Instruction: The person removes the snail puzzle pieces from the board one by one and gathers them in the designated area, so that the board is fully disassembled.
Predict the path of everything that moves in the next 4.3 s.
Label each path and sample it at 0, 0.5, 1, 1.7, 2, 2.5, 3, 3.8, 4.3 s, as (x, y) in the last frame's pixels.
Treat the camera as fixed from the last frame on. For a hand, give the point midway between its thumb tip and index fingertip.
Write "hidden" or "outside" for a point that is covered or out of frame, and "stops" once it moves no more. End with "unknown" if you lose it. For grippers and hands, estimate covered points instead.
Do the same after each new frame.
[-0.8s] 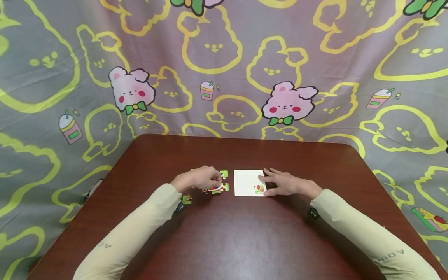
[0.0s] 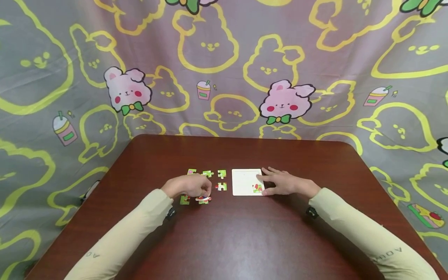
left hand: (205, 197) (205, 197) (207, 197) (231, 187) (240, 185) (249, 185) stops

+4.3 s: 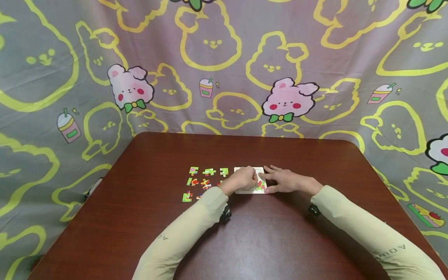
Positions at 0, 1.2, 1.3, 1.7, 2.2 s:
green and orange corner puzzle piece: (259, 186) (242, 187) (240, 188) (230, 193) (221, 198)
left hand: (252, 184) (239, 185) (236, 185) (227, 190) (217, 196)

